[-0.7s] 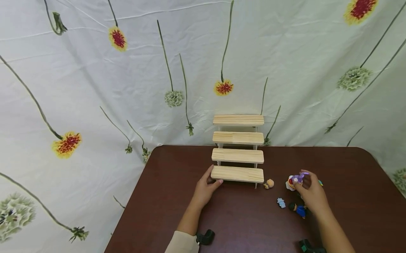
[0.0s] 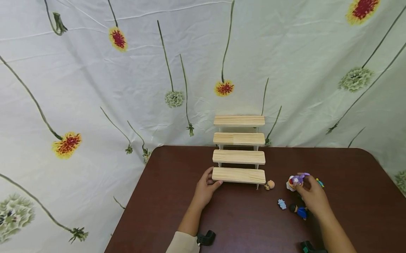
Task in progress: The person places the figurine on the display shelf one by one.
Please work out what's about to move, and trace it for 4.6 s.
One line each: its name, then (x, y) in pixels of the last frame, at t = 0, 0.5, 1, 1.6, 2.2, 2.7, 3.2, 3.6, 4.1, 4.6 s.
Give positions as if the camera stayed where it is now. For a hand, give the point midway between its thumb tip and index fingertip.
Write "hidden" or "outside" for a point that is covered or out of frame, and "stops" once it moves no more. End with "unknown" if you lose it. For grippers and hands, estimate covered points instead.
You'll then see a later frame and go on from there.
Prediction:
purple bunny-eared figurine: (295, 182) (295, 181) (295, 178) (291, 174) (283, 173) (276, 173) (267, 171) (261, 171) (253, 170) (244, 170)
right hand: (287, 179) (286, 177) (289, 176) (285, 171) (275, 169) (268, 169) (259, 168) (252, 167) (244, 167) (235, 167)

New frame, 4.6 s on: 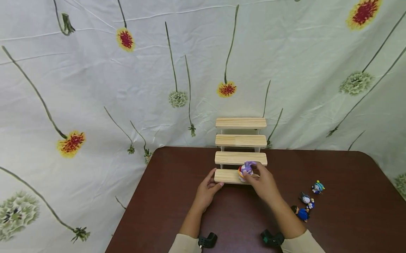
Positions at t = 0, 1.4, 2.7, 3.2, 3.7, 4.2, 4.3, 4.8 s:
purple bunny-eared figurine: (246, 171) (233, 171) stops
right hand: (237, 168) (224, 168) (231, 169) (239, 170) (248, 173) (257, 174) (259, 175) (260, 179)

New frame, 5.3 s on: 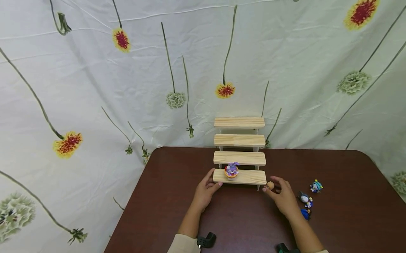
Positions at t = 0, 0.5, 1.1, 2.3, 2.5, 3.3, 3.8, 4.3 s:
small peach-colored figurine: (270, 186) (270, 185) (270, 186) (276, 182) (278, 181) (277, 176) (274, 176) (270, 178)
right hand: (259, 182) (259, 183) (259, 185) (267, 179) (268, 178) (265, 174) (262, 173) (258, 175)

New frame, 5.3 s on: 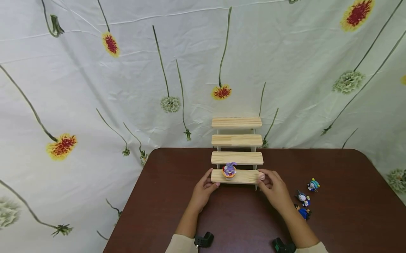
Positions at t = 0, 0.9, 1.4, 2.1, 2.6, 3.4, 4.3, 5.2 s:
small peach-colored figurine: (261, 176) (251, 175) (245, 175) stops
right hand: (249, 175) (241, 174) (235, 174) (233, 174) (234, 174) (245, 172) (264, 175) (281, 191)

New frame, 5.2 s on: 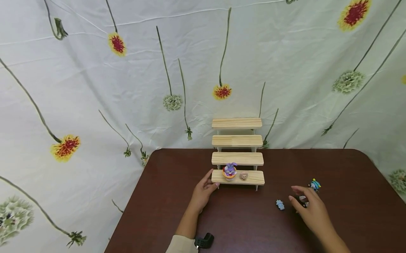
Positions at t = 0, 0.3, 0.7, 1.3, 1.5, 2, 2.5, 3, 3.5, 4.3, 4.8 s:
black-haired figurine in blue shirt: (302, 212) (302, 212) (302, 212) (303, 213) (302, 213) (303, 212) (302, 210) (302, 205) (301, 198) (292, 190) (283, 179)
right hand: (281, 191) (286, 199) (288, 203) (288, 208) (287, 209) (288, 209) (288, 206) (287, 200) (285, 192) (274, 179) (268, 174)

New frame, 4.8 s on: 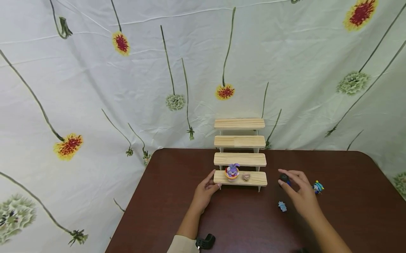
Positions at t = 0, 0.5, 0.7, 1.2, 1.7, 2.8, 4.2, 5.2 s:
black-haired figurine in blue shirt: (286, 181) (277, 171) (273, 167) (262, 162) (253, 159) (245, 157) stops
right hand: (270, 175) (266, 167) (263, 163) (254, 158) (245, 156) (237, 151) (245, 150) (256, 161)

